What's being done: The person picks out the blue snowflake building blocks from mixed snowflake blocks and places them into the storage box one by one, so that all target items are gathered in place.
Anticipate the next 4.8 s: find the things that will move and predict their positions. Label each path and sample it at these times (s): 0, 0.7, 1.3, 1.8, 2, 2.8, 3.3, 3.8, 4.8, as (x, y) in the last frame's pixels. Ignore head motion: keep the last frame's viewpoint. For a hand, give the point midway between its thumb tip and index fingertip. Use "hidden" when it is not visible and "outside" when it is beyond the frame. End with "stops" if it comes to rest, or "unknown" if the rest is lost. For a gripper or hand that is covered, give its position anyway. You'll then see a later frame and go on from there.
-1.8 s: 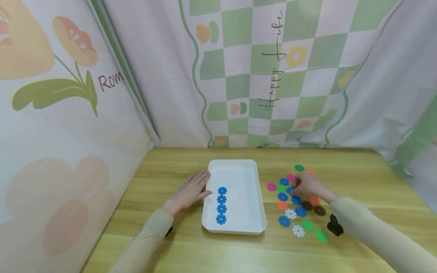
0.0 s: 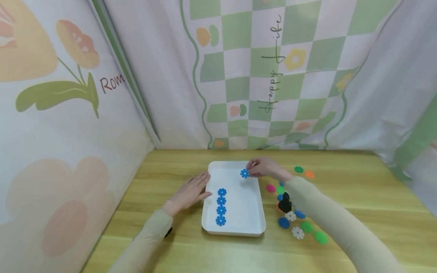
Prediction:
blue snowflake block: (244, 174) (226, 179) (224, 182) stops
right hand: (256, 171) (238, 178) (236, 180) (235, 181) (236, 181) (254, 178) (281, 187) (303, 198) (305, 202)

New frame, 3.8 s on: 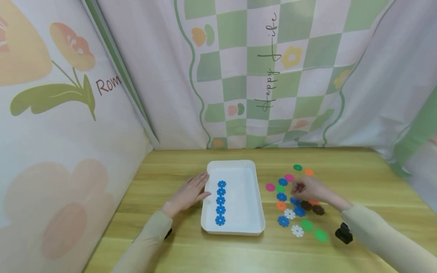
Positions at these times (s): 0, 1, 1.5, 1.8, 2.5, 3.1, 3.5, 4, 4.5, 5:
blue snowflake block: (295, 201) (295, 200) (293, 199) (285, 195) (258, 197) (242, 214) (241, 218) stops
right hand: (302, 196) (304, 200) (302, 196) (295, 191) (268, 193) (251, 209) (249, 213) (250, 210) (278, 192) (308, 207)

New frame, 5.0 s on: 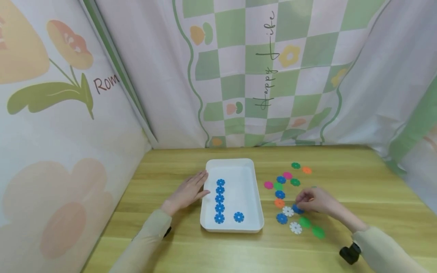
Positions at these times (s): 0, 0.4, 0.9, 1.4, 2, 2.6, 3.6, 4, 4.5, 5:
blue snowflake block: (298, 209) (297, 208) (297, 208) (297, 208) (293, 206) (258, 194) (237, 204) (238, 204) stops
right hand: (306, 204) (310, 207) (307, 210) (308, 209) (304, 203) (270, 192) (249, 200) (249, 201) (250, 202) (256, 190)

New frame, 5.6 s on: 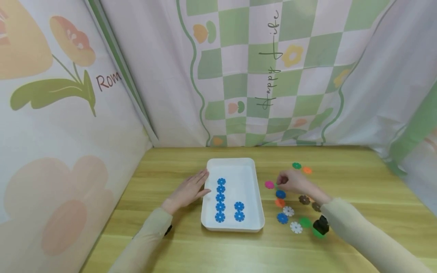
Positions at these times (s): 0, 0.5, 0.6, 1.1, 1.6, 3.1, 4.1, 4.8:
blue snowflake block: (281, 194) (281, 194) (280, 194) (279, 194) (277, 194) (260, 180) (239, 193) (239, 196)
right hand: (287, 187) (292, 195) (292, 196) (291, 196) (289, 196) (271, 179) (249, 189) (249, 192)

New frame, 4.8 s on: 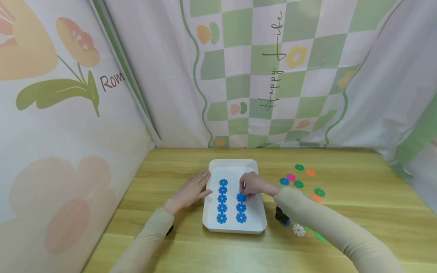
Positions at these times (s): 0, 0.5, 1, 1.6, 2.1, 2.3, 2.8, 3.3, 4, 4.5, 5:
blue snowflake block: (285, 180) (285, 180) (285, 180) (285, 180) (285, 180) (284, 181) (283, 181) (283, 181) (284, 182) (279, 178) (260, 177)
right hand: (251, 193) (251, 194) (252, 188) (279, 176) (294, 180) (296, 182) (295, 182) (294, 183) (297, 183) (289, 177) (271, 174)

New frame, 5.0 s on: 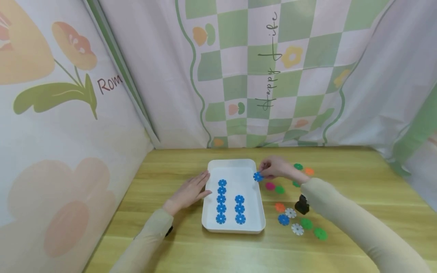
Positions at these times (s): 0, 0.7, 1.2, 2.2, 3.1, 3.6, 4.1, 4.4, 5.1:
blue snowflake block: (258, 177) (242, 185) (240, 188) stops
right hand: (269, 174) (252, 181) (250, 184) (249, 186) (272, 189) (287, 211) (293, 219) (292, 220) (293, 216)

